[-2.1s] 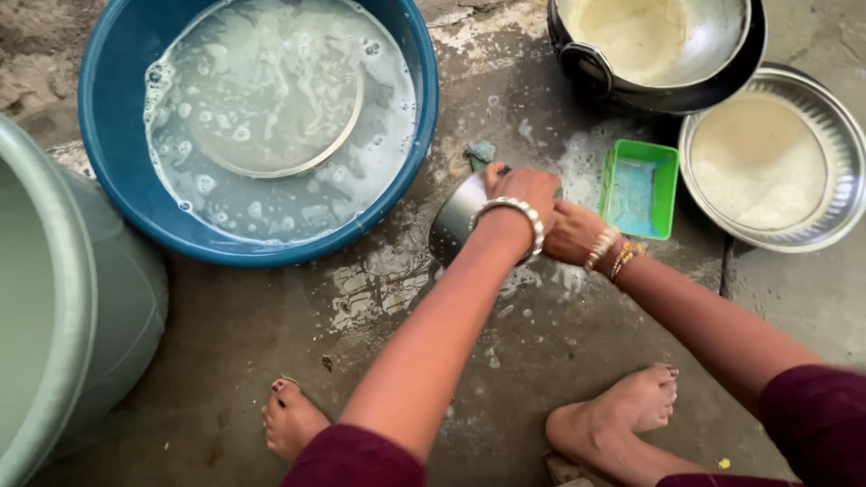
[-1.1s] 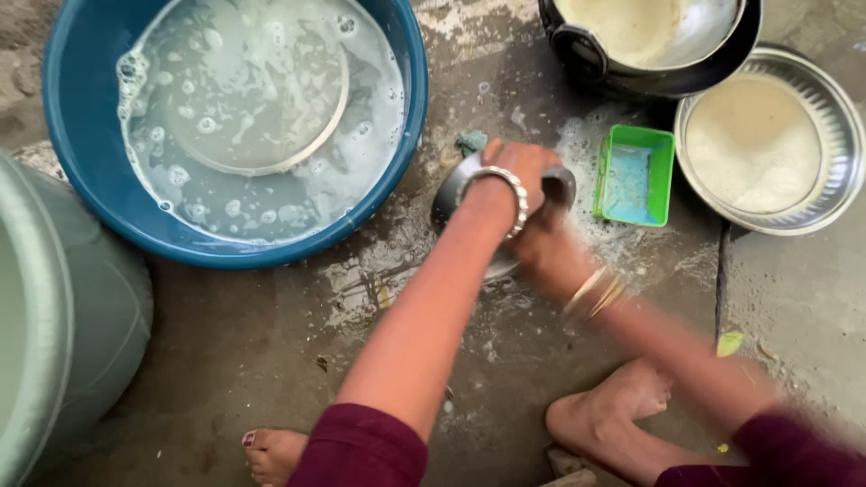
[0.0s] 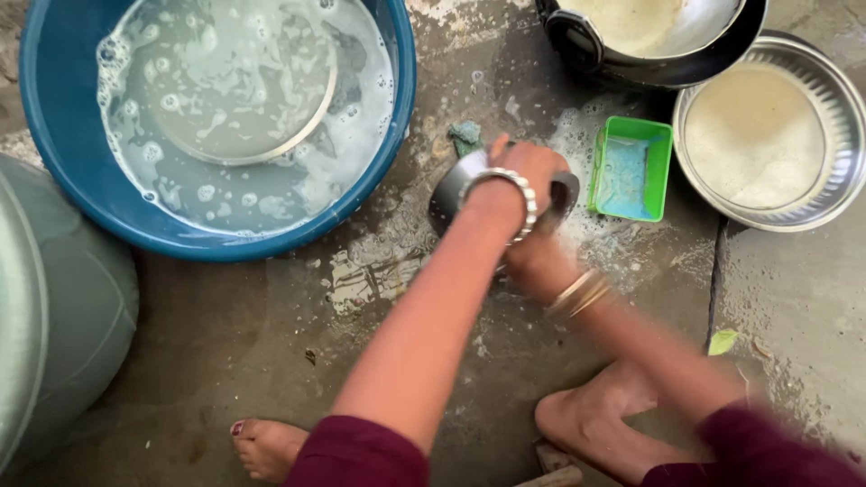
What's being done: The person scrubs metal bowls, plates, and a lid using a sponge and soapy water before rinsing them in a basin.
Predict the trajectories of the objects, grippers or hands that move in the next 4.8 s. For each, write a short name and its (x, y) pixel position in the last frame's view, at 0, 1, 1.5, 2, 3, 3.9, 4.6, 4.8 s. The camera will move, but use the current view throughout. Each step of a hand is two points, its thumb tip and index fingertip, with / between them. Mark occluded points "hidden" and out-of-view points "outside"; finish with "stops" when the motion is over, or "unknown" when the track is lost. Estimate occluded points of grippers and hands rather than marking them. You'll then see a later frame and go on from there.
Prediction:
small steel pot: (495, 203) (476, 205) (474, 203) (472, 204) (471, 206) (488, 198) (450, 196) (464, 201)
left hand: (537, 184)/(570, 175) (511, 184)/(525, 171) (511, 168)/(521, 154) (511, 164)/(520, 152) (536, 187)/(540, 173) (500, 189)/(528, 167) (521, 169)/(530, 163) (520, 172)/(526, 164)
right hand: (498, 255)/(490, 237) (442, 285)/(435, 267) (454, 261)/(450, 242) (444, 270)/(453, 260) (515, 210)/(508, 198) (451, 272)/(449, 253) (465, 271)/(456, 252) (504, 237)/(494, 222)

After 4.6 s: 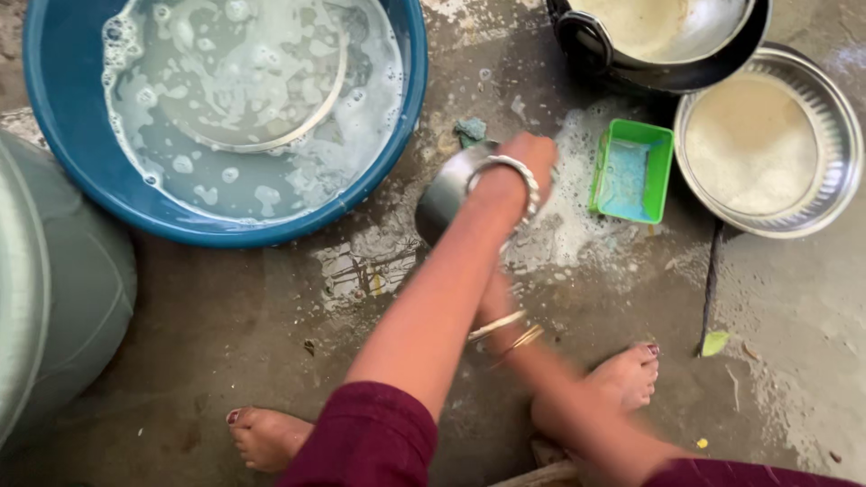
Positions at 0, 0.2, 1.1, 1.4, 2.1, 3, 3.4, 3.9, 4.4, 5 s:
small steel pot: (467, 198) (480, 203) (478, 220) (467, 225) (478, 226) (471, 225) (475, 220) (486, 225) (492, 213) (462, 228)
left hand: (538, 175)/(547, 169) (537, 178)/(542, 170) (503, 193)/(517, 175) (528, 187)/(529, 175) (525, 184)/(527, 175) (542, 188)/(543, 180) (536, 188)/(541, 176) (512, 204)/(524, 190) (479, 205)/(502, 183) (503, 196)/(519, 181)
right hand: (474, 272)/(466, 253) (514, 241)/(505, 225) (458, 284)/(459, 267) (518, 235)/(502, 219) (500, 265)/(491, 260) (519, 257)/(509, 239) (465, 291)/(462, 275) (449, 278)/(449, 270) (475, 241)/(474, 231) (488, 250)/(480, 236)

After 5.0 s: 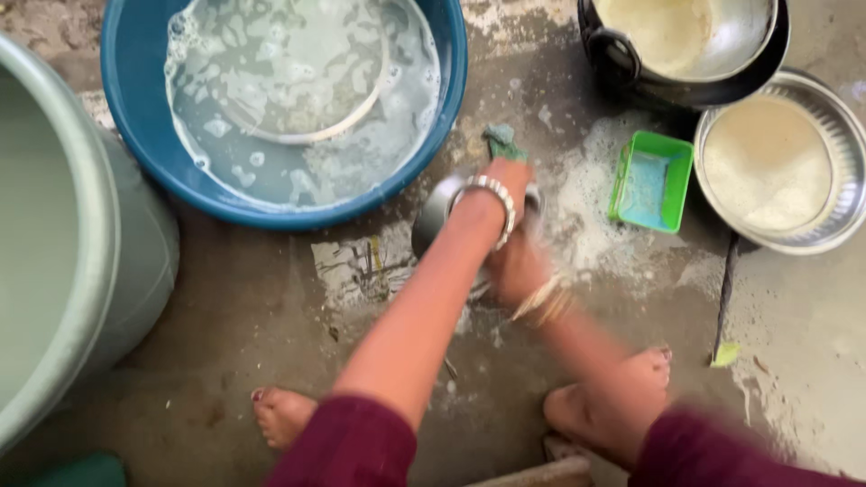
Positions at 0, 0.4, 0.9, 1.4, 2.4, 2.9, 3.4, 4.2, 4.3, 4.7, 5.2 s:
small steel pot: (471, 233) (466, 244) (504, 235) (511, 246) (485, 235) (471, 257) (460, 174) (335, 22) (341, 21) (338, 53) (364, 50)
soapy scrubbing sponge: hidden hidden hidden hidden (551, 204) (535, 231) (653, 220) hidden hidden hidden hidden
left hand: (512, 204)/(528, 191) (505, 210)/(517, 202) (528, 207)/(543, 201) (528, 245)/(545, 235) (525, 199)/(539, 192) (448, 220)/(471, 191) (414, 98)/(454, 53) (305, 29)/outside (303, 56)/(298, 6) (336, 115)/(339, 127) (250, 22)/(310, 83)
right hand: (493, 255)/(487, 241) (500, 255)/(501, 245) (474, 291)/(471, 280) (463, 296)/(462, 274) (516, 243)/(516, 224) (561, 210)/(529, 214) (610, 99)/(611, 96) (377, 95)/(362, 67) (355, 132)/(347, 117) (353, 101)/(344, 90) outside

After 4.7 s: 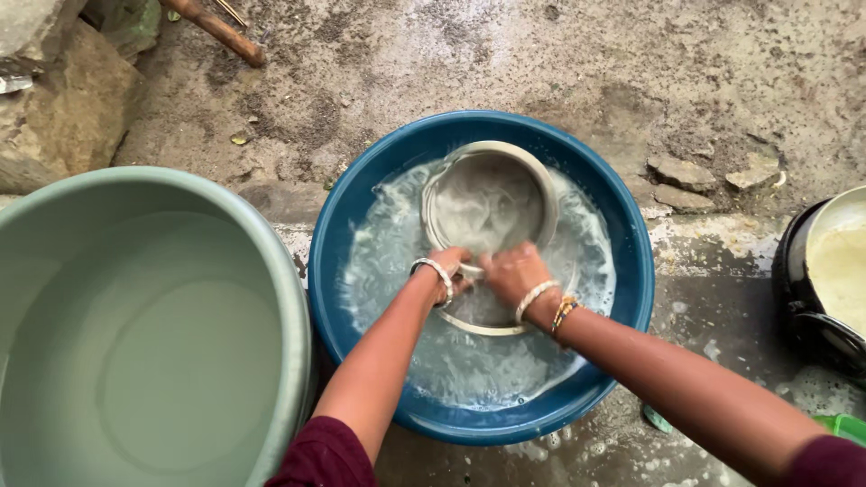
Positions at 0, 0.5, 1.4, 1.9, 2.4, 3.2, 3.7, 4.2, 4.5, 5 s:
small steel pot: (490, 210) (523, 225) (492, 271) (508, 261) (502, 270) (518, 194) (526, 244) (504, 236) (503, 233) (525, 198)
left hand: (469, 253)/(468, 263) (434, 193)/(461, 235) (438, 229)/(448, 213) (427, 308)/(428, 213) (394, 239)/(443, 247) (473, 232)/(463, 209) (473, 262)/(477, 269) (466, 257)/(481, 282) (400, 209)/(437, 267) (395, 196)/(438, 230)
right hand: (499, 264)/(492, 251) (580, 182)/(570, 186) (573, 280)/(569, 249) (587, 277)/(589, 243) (573, 237)/(562, 203) (550, 209)/(501, 198) (553, 311)/(522, 281) (539, 293)/(530, 290) (542, 287)/(531, 279) (571, 208)/(551, 190)

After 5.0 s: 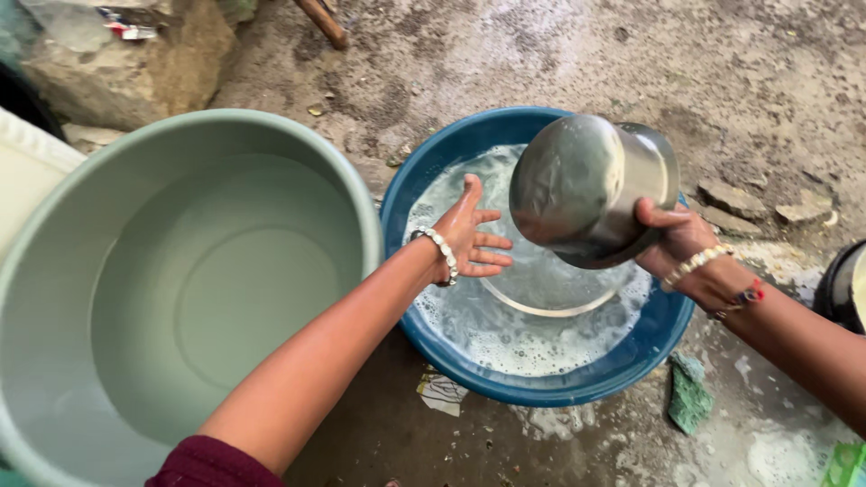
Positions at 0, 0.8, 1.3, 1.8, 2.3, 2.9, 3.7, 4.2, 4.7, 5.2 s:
small steel pot: (593, 189) (473, 236) (464, 217) (333, 207) (221, 260) (296, 228) (250, 213) (258, 207) (310, 229) (317, 238)
left hand: (471, 173)/(497, 215) (447, 256)/(415, 160) (447, 279)/(429, 186) (285, 259)/(209, 153) (206, 297)/(157, 228) (244, 257)/(233, 256) (149, 219)/(196, 210) (178, 213)/(200, 205) (242, 236)/(250, 232) (272, 254)/(257, 261)
right hand: (639, 201)/(618, 185) (607, 230)/(537, 218) (586, 250)/(572, 225) (478, 293)/(485, 271) (251, 366)/(232, 328) (336, 257)/(348, 253) (290, 173)/(292, 184) (306, 161)/(282, 173) (321, 281)/(311, 273) (352, 257)/(347, 245)

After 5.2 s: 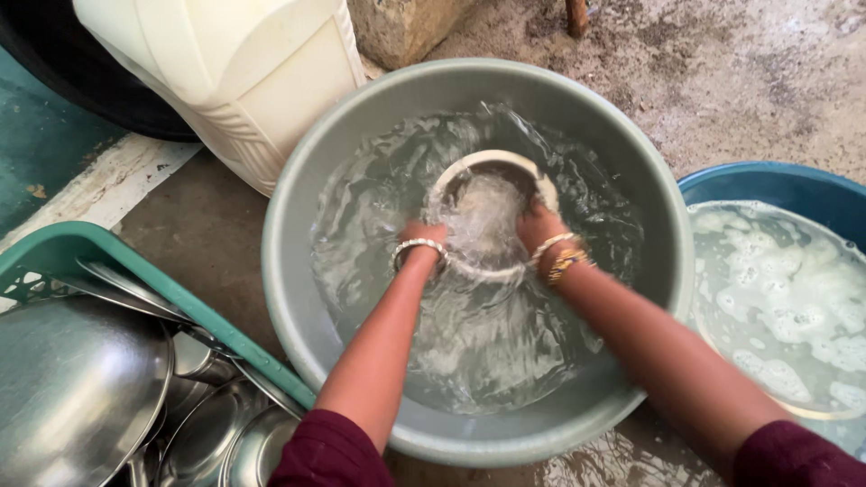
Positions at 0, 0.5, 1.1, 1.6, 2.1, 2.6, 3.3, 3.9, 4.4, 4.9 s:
small steel pot: (490, 214) (492, 217) (463, 219) (112, 483) outside hidden hidden hidden hidden outside
round steel plate: (792, 318) (792, 318) (792, 318) (792, 318) (792, 318) (792, 318) (733, 311) (840, 279) (800, 179) (438, 244)
left hand: (447, 213)/(423, 214) (444, 216)/(429, 232) (369, 183)/(385, 191) (43, 462)/(144, 391) (195, 445)/(156, 444) (672, 372)/(673, 302) (653, 376)/(647, 350) (777, 213)/(776, 221) (605, 118)/(626, 133) (321, 162)/(367, 170)
right hand: (516, 245)/(512, 231) (488, 256)/(481, 235) (543, 195)/(520, 192) (292, 345)/(283, 304) (309, 437)/(286, 411) (732, 333)/(746, 310) (751, 388)/(743, 376) outside outside (552, 317)/(518, 314)

